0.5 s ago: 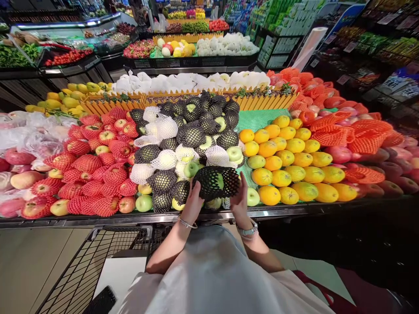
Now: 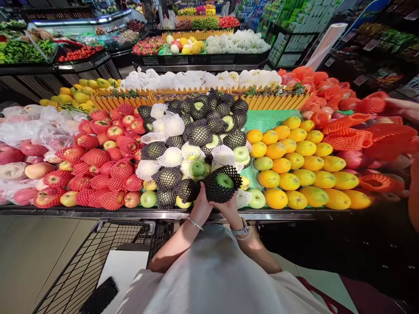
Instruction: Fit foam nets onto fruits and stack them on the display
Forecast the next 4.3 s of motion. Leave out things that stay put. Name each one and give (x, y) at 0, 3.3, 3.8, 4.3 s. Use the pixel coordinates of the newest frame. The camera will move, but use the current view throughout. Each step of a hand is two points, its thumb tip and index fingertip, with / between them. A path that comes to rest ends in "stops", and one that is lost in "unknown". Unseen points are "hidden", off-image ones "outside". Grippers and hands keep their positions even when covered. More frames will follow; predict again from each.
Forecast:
green apple in black foam net: (222, 184) (203, 190) stops
right hand: (207, 199)/(226, 179) (216, 188)/(214, 183) (194, 206)/(187, 205) (179, 210)/(170, 210)

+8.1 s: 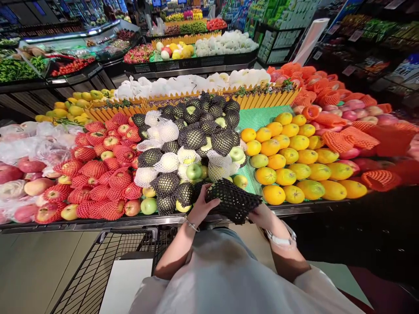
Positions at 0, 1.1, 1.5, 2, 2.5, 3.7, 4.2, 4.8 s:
green apple: (221, 192) (221, 193) (233, 195) (277, 194) (268, 184) (250, 184) stops
black foam net: (234, 201) (224, 193) (233, 195) (275, 194) (267, 185) (250, 184) stops
yellow-green apple: (240, 181) (240, 181) (240, 181) (241, 181) hidden (213, 176) (207, 174) (207, 174)
black foam net: hidden hidden hidden hidden hidden outside outside (121, 303)
left hand: (220, 199)/(214, 187) (211, 192)/(214, 188) (221, 196)/(224, 197) (252, 195)/(251, 185) (244, 181)/(246, 180) (184, 215)/(184, 207) outside (137, 295)/(135, 298)

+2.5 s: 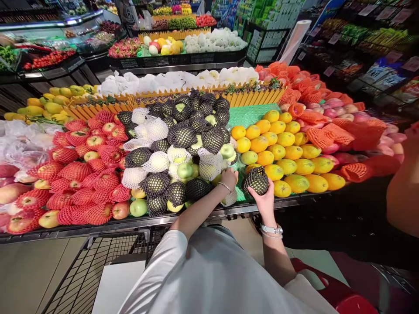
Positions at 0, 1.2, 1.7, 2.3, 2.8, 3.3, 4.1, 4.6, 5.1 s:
green apple: (257, 181) (240, 180) stops
black foam net: (257, 181) (240, 180) stops
black foam net: hidden outside outside (112, 312) (101, 266) (153, 235) (157, 255) (157, 252) hidden
left hand: (235, 178)/(237, 177) (175, 216)/(175, 207) outside (129, 302)/(128, 305) (142, 252)/(146, 239) (171, 239)/(165, 239) (174, 238)/(176, 229) (180, 217)/(181, 219) (181, 180)/(185, 168)
right hand: (248, 187)/(265, 177) (200, 190)/(209, 167) unknown

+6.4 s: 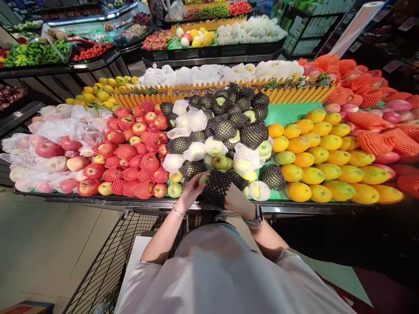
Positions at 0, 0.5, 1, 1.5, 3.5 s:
green apple: (205, 181) (207, 186) (219, 188) (247, 199) hidden
black foam net: (217, 189) (206, 187) (218, 188) (245, 199) hidden
left hand: (205, 183)/(207, 174) (194, 179)/(201, 177) (207, 180)/(218, 182) (236, 189)/(238, 188) (142, 270)/(141, 270)
right hand: (216, 197)/(204, 193) (221, 192)/(216, 184) (233, 203)/(241, 174) (232, 205)/(255, 192) (248, 194)/(251, 184)

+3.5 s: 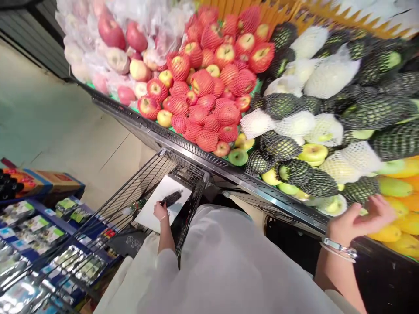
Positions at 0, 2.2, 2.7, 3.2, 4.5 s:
green apple: (238, 157) (244, 153) (262, 181) (256, 189) (246, 173)
black foam net: (172, 198) hidden (279, 201) (259, 190) (248, 173)
left hand: (165, 202)/(164, 201) (250, 155)/(240, 142) (269, 192)/(266, 175) (244, 178)/(238, 173) (231, 168)/(236, 165)

